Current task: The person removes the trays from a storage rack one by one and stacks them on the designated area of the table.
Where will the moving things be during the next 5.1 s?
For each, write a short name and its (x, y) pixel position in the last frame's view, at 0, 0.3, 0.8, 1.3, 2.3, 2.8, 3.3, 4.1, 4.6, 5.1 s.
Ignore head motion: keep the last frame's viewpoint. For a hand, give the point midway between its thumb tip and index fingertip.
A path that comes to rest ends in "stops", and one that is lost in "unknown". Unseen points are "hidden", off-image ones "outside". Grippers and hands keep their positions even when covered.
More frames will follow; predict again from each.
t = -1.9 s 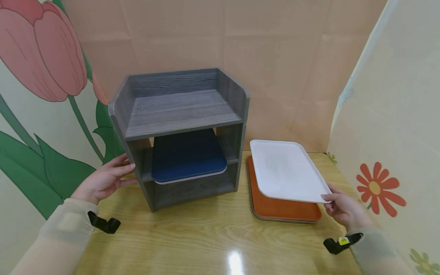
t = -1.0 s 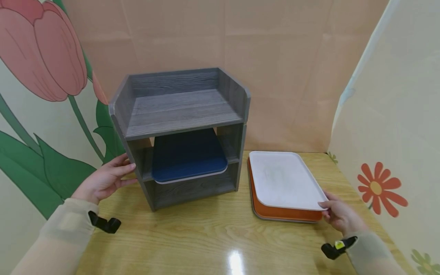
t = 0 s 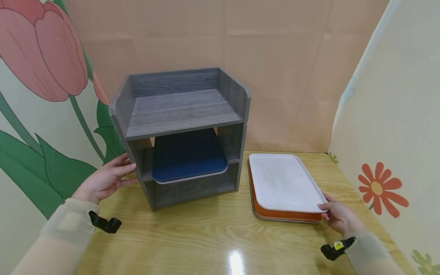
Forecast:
right hand: (328, 200) (329, 202) (328, 202) (329, 204) (327, 208) (333, 200) (314, 178) (251, 160) (235, 158) (232, 160)

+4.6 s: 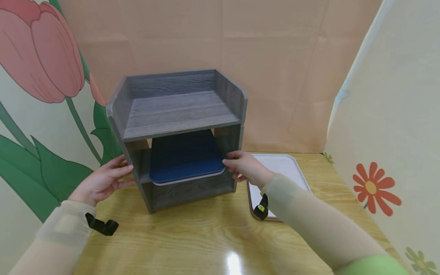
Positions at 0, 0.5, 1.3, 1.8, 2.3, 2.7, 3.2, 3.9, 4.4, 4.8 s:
dark blue tray: (186, 156) (185, 156) (194, 160) (196, 160) (198, 159) (198, 159) (198, 159) (203, 169) (211, 177) (222, 183)
light purple tray: (188, 180) (189, 179) (199, 189) (201, 189) (185, 156) stops
right hand: (232, 159) (229, 160) (241, 166) (242, 164) (245, 160) (243, 160) (244, 160) (255, 165) (268, 170) (280, 170)

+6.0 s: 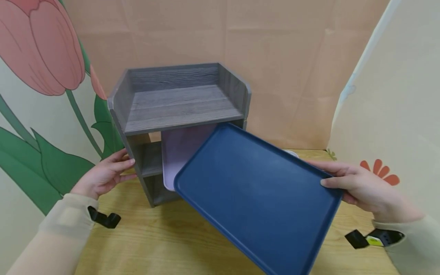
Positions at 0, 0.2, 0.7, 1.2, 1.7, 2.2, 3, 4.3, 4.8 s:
dark blue tray: (256, 196) (263, 196) (286, 195) (306, 180) (320, 164) (327, 150) (312, 146) (296, 163) (293, 169)
right hand: (322, 171) (331, 173) (357, 176) (381, 173) (393, 167) (396, 160) (370, 161) (344, 179) (341, 187)

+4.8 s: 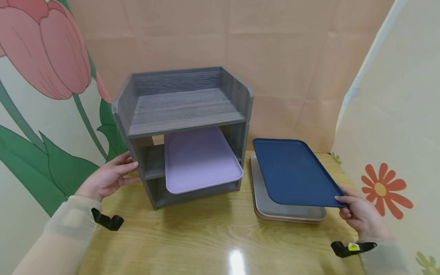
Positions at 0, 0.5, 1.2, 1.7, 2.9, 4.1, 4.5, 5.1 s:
dark blue tray: (296, 172) (294, 174) (290, 178) (288, 180) (286, 183) stops
right hand: (344, 191) (340, 192) (337, 197) (335, 198) (332, 201) (333, 202) (332, 202) (335, 185)

